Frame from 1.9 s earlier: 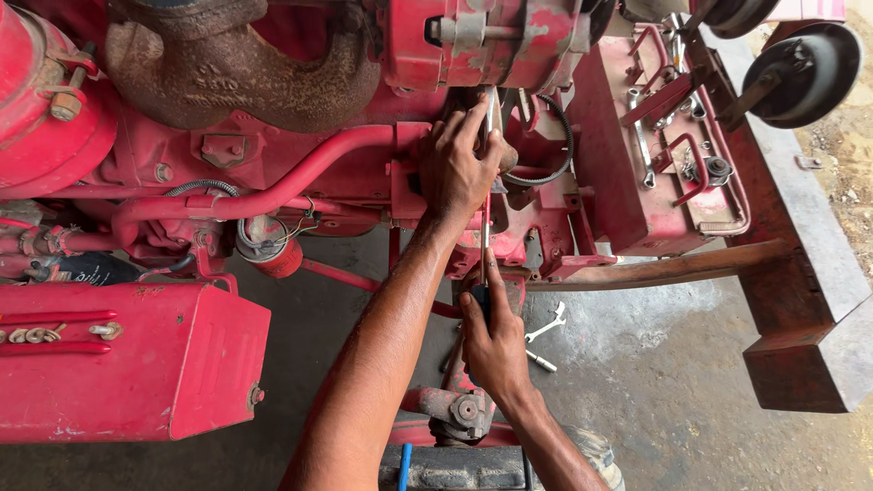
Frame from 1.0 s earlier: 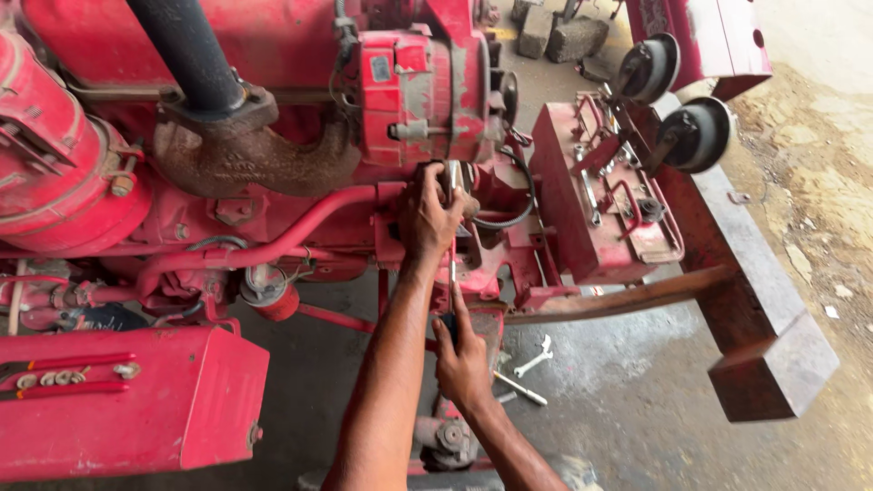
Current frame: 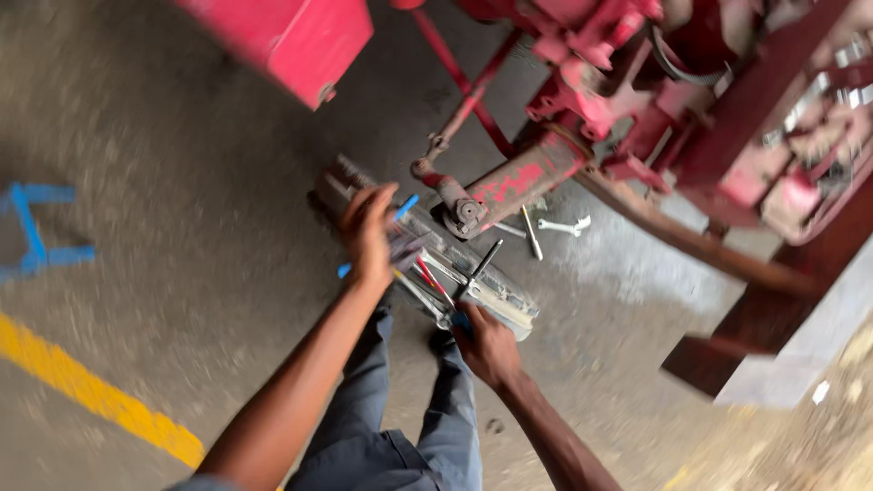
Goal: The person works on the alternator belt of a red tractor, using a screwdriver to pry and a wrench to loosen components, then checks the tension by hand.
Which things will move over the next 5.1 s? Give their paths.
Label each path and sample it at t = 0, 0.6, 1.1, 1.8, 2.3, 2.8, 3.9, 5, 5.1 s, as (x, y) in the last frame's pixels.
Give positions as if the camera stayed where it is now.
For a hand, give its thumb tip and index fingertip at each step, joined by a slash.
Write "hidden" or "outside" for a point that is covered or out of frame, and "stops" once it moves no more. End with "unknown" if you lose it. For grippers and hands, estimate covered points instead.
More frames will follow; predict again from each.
blue-handled screwdriver: (436, 286) (463, 298) (433, 282) (389, 293) stops
dark grey rag: (402, 245) hidden hidden hidden hidden (463, 436) (607, 133) hidden hidden
left hand: (385, 195)/(389, 195) (400, 274)/(393, 281) (419, 270)/(408, 276) (519, 296)/(510, 298) (505, 341)/(504, 337) (437, 447)/(425, 422) (570, 149)/(560, 137) (540, 30)/(521, 27) (549, 22)/(526, 22)
right hand: (453, 330)/(458, 305) (504, 335)/(503, 312) (472, 311)/(465, 282) (502, 287)/(506, 267) (490, 303)/(487, 286) unknown

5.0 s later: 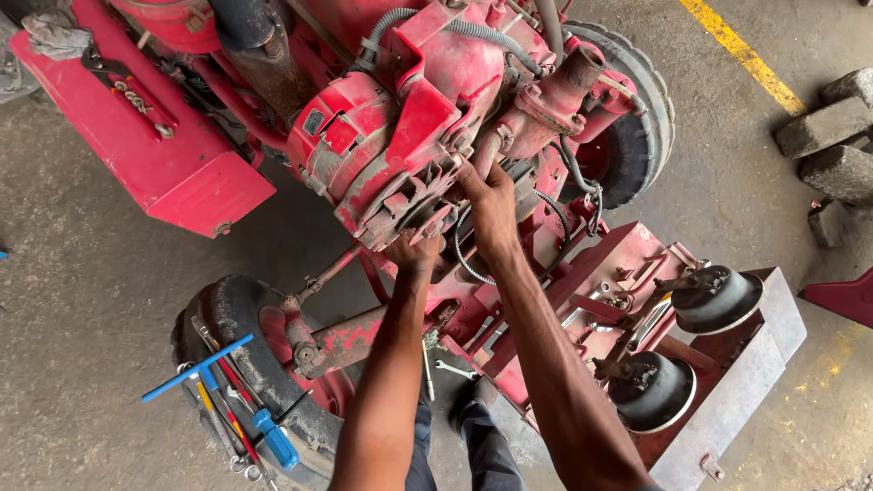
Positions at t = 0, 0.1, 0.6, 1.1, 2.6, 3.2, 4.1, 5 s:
blue T-handle socket wrench: (226, 412) (226, 412) (226, 412) (226, 412) (226, 412) (247, 398) (550, 421) (563, 304)
dark grey rag: hidden hidden hidden hidden hidden hidden (430, 382) (465, 241)
left hand: (437, 209)/(424, 202) (438, 207)/(424, 202) (438, 208)/(423, 219) (441, 211)/(422, 206) (310, 405)/(314, 398) (269, 414)/(257, 420) (409, 351)/(411, 341) (467, 205)/(453, 187)
right hand: (461, 163)/(455, 168) (461, 164)/(454, 170) (466, 164)/(459, 172) (468, 161)/(462, 160) (354, 382)/(351, 383) (286, 376)/(287, 361) (567, 434)/(550, 410) (600, 355)/(583, 326)

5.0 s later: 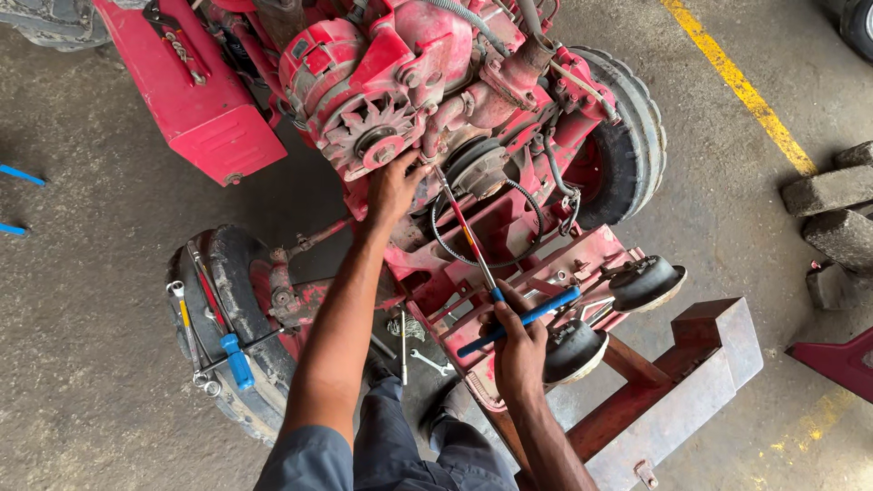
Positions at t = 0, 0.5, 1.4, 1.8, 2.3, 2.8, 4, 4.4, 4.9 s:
blue T-handle socket wrench: (476, 252) (471, 271) (465, 273) (452, 269) (444, 278) (447, 274) (451, 294) (441, 289) (456, 274)
dark grey rag: (421, 202) (427, 231) (425, 228) (447, 317) (408, 311) hidden (499, 334) (494, 354) (487, 377)
left hand: (427, 167)/(419, 150) (429, 186)/(420, 160) (428, 180)/(422, 157) (461, 248)/(467, 258) (399, 259)/(423, 267) (455, 331)/(437, 286) (444, 377)/(429, 355) (466, 338)/(500, 315) (486, 324)/(497, 311)
right hand: (503, 308)/(498, 284) (494, 317)/(487, 293) (492, 317)/(479, 306) (463, 329)/(477, 301) (463, 332)/(465, 311) (481, 327)/(472, 295) (518, 299)/(509, 289) (373, 380)/(386, 354) (398, 389)/(395, 376)

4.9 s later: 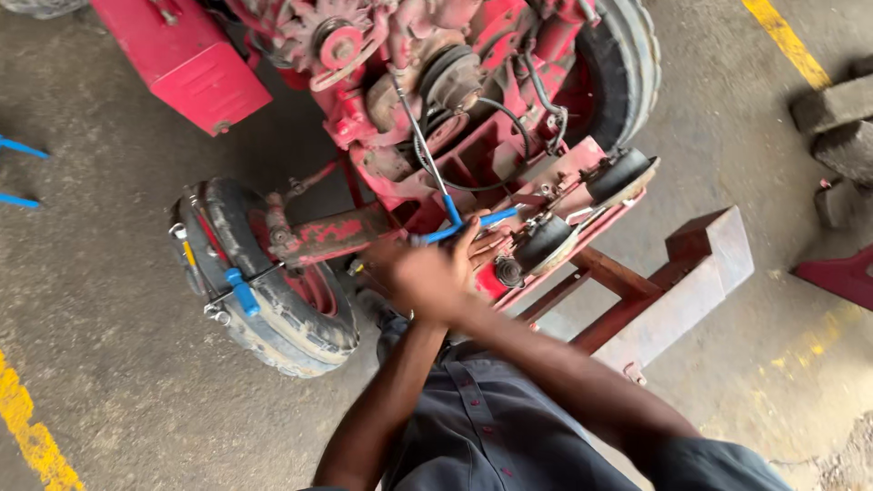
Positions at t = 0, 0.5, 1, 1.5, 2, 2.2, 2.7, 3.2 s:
blue T-handle socket wrench: (434, 175) (404, 176) (409, 161) (415, 159) (405, 144) (412, 149) (460, 148) (444, 127)
dark grey rag: (471, 269) (468, 292) (399, 289) (440, 276) (449, 270) (453, 267) (464, 259) (469, 240)
left hand: (469, 224)/(481, 215) (398, 224)/(430, 222) (407, 208)/(442, 204) (360, 210)/(388, 212) (395, 104)/(378, 86) (406, 88)/(403, 86) (394, 74)/(394, 72) (389, 84)/(393, 82)
right hand: (381, 275)/(377, 262) (478, 246)/(469, 247) (415, 254)/(401, 249) (421, 236)/(428, 219) (417, 225)/(415, 190) (428, 220)/(425, 177) (461, 201)/(453, 184) (460, 184)/(446, 166)

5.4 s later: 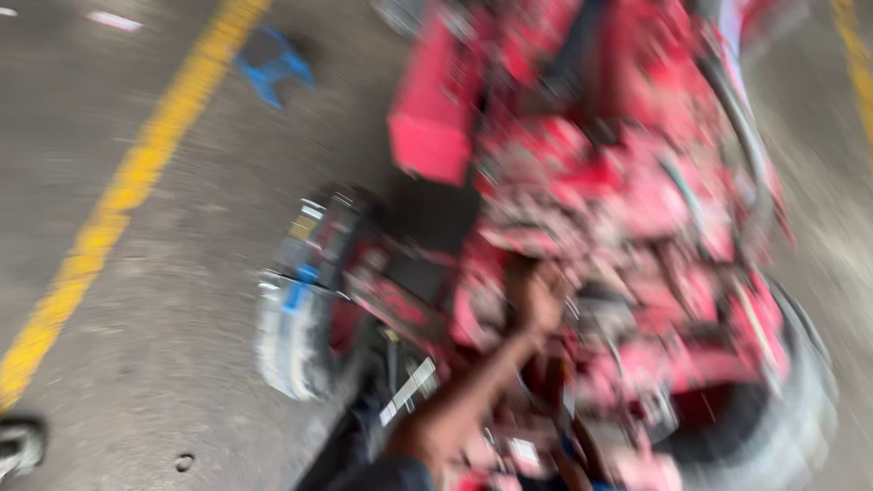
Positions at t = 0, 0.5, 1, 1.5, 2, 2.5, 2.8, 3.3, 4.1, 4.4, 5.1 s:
blue T-handle socket wrench: (567, 402) (565, 375) (575, 380) (579, 400) (589, 415) (549, 376) (548, 382) (565, 376) stops
dark grey rag: hidden outside outside outside (532, 483) (533, 426) (561, 443) (539, 290) (537, 294) (539, 294) (549, 293)
left hand: (570, 279)/(566, 283) (565, 259)/(547, 253) (556, 261)/(532, 251) (564, 266)/(534, 264) (544, 258)/(526, 246) (556, 253)/(540, 246) (557, 244)/(540, 240) (529, 241)/(537, 234) (546, 238)/(547, 235) (546, 237)/(551, 232) (539, 244)/(547, 239)
right hand: (544, 432)/(549, 390) (548, 448)/(557, 407) (549, 450)/(561, 409) (544, 453)/(558, 413) (577, 406)/(574, 399) (548, 377)/(555, 390) (560, 392)/(571, 401) (546, 233)/(570, 241) (559, 245)/(556, 249) (559, 246)/(557, 248) (557, 239)/(558, 247)

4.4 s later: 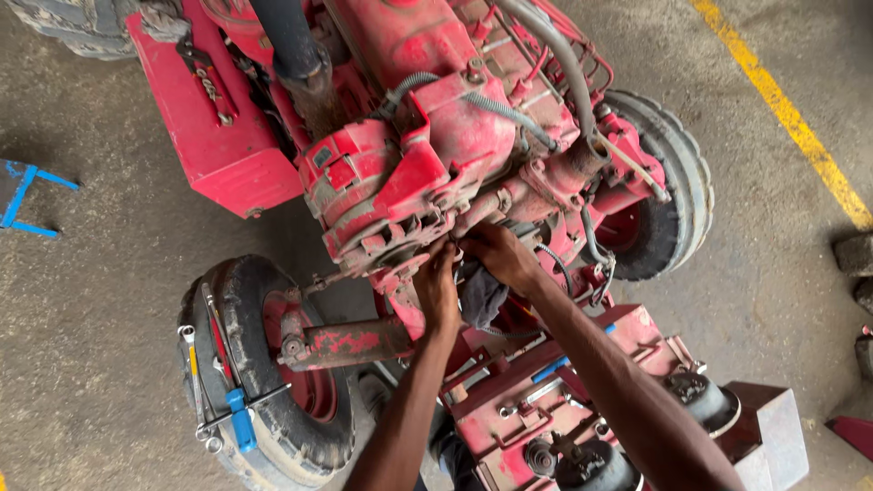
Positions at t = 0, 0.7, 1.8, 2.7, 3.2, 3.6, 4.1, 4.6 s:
dark grey rag: (482, 297) (489, 293) (482, 300) (441, 276) (451, 283) (447, 284) (431, 290) (447, 292)
right hand: (467, 243)/(466, 241) (460, 242)/(466, 240) (456, 243)/(478, 241) (439, 234)/(451, 219) (451, 232)/(457, 211) (438, 232)/(455, 218) (446, 222)/(453, 224) (440, 229)/(448, 224)

